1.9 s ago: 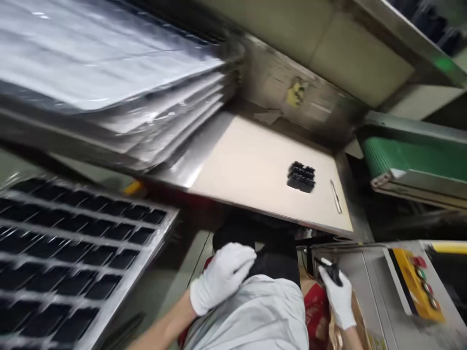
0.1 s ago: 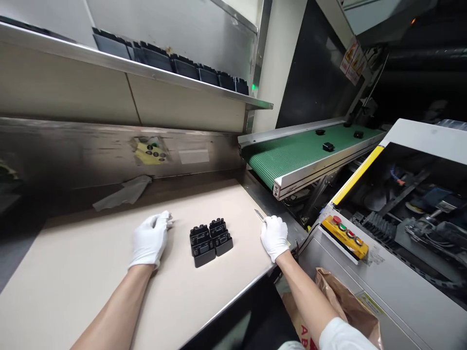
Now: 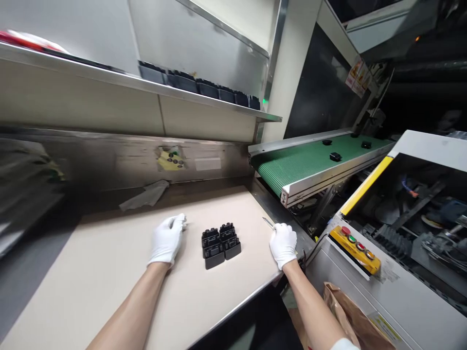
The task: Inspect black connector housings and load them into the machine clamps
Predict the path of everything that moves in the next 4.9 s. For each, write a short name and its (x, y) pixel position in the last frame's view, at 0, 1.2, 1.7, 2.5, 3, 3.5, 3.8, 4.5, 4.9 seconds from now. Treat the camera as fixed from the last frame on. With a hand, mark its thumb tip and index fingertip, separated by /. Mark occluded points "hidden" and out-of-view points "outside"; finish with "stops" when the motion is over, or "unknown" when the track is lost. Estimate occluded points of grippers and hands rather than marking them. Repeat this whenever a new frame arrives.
black connector housing: (326, 142) (326, 142) (326, 142) (326, 142) (326, 135) (250, 235) outside outside (288, 338)
black connector housing: (335, 156) (335, 156) (332, 161) (328, 167) (314, 193) (286, 247) (249, 320) outside (309, 324)
right hand: (275, 229)/(274, 230) (285, 234)/(280, 229) (327, 139)/(329, 150) (318, 159)/(319, 159) (325, 153)/(322, 155) unknown

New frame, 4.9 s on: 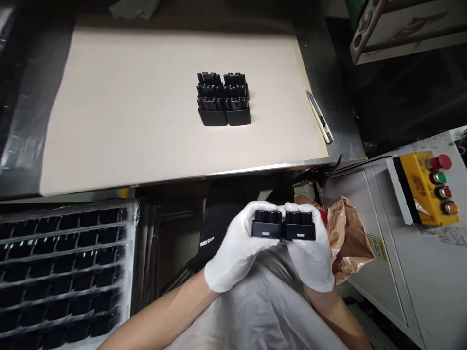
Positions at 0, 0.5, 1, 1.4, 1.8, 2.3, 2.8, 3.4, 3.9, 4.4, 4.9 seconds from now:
black connector housing: (267, 225) (270, 182) (310, 190) (253, 181) (247, 190) (251, 193) (253, 197) (255, 201) (252, 206) (259, 208) (253, 203)
black connector housing: (300, 227) (301, 165) (360, 184) (277, 167) (261, 174) (273, 185) (272, 189) (259, 194) (267, 204) (279, 205) (280, 204)
left hand: (285, 238)/(274, 211) (291, 189)/(278, 168) (339, 203)/(327, 173) (269, 193)/(268, 166) (259, 194)/(257, 170) (267, 209)/(262, 175) (264, 200)/(267, 172) (258, 217)/(267, 165) (258, 221)/(267, 167) (265, 223)/(267, 185) (264, 217)/(268, 183)
right hand: (292, 232)/(299, 211) (300, 180)/(303, 164) (344, 196)/(354, 177) (280, 189)/(296, 163) (272, 194)/(284, 166) (274, 201)/(286, 177) (268, 196)/(274, 173) (264, 211)/(278, 171) (264, 219)/(279, 185) (274, 210)/(294, 187) (268, 210)/(291, 183)

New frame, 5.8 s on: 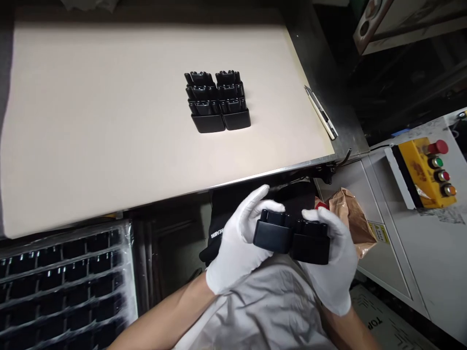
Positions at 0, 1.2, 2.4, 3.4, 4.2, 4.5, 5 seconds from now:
black connector housing: (274, 231) (268, 229) (272, 242) (263, 236) (225, 224) (207, 224) (177, 218)
black connector housing: (311, 242) (304, 235) (303, 246) (306, 245) (251, 224) (235, 220) (206, 211)
left hand: (293, 252)/(268, 188) (282, 242)/(264, 187) (287, 247)/(270, 201) (283, 256)/(260, 190) (228, 224)/(215, 181) (208, 221)/(197, 180) (182, 216)/(168, 174)
right hand: (295, 240)/(321, 211) (289, 233)/(313, 204) (295, 238)/(314, 214) (295, 238)/(323, 215) (252, 226)/(240, 199) (245, 221)/(223, 198) (219, 213)/(193, 185)

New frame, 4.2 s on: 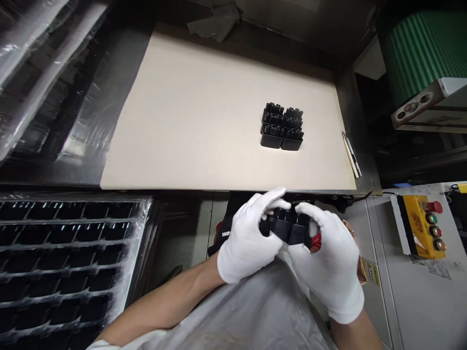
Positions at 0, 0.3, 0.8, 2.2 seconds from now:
black connector housing: (280, 224) (268, 220) (250, 210) (263, 74)
black connector housing: (300, 228) (289, 222) (272, 210) (323, 102)
left hand: (277, 224)/(284, 190) (263, 218)/(272, 186) (247, 209)/(254, 176) (269, 87)/(266, 74)
right hand: (296, 230)/(298, 208) (293, 225)/(285, 204) (278, 214)/(269, 189) (319, 103)/(319, 95)

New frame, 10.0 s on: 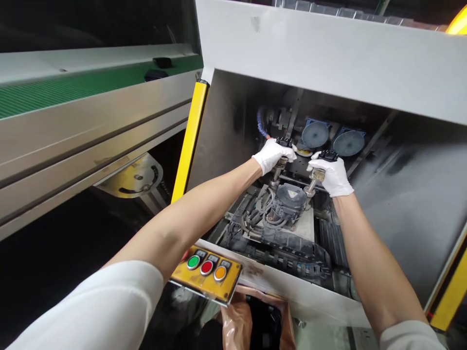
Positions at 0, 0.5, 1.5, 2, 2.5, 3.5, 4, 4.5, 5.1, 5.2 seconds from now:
black connector housing: (285, 143) (283, 120) outside hidden hidden hidden hidden hidden hidden hidden
black connector housing: (328, 156) (328, 155) (332, 154) (221, 287) hidden hidden hidden hidden hidden hidden
black connector housing: hidden hidden hidden hidden hidden hidden hidden outside (333, 151) (328, 156)
left hand: (294, 156)/(295, 150) (302, 131)/(301, 124) (231, 349)/(235, 340) outside unknown

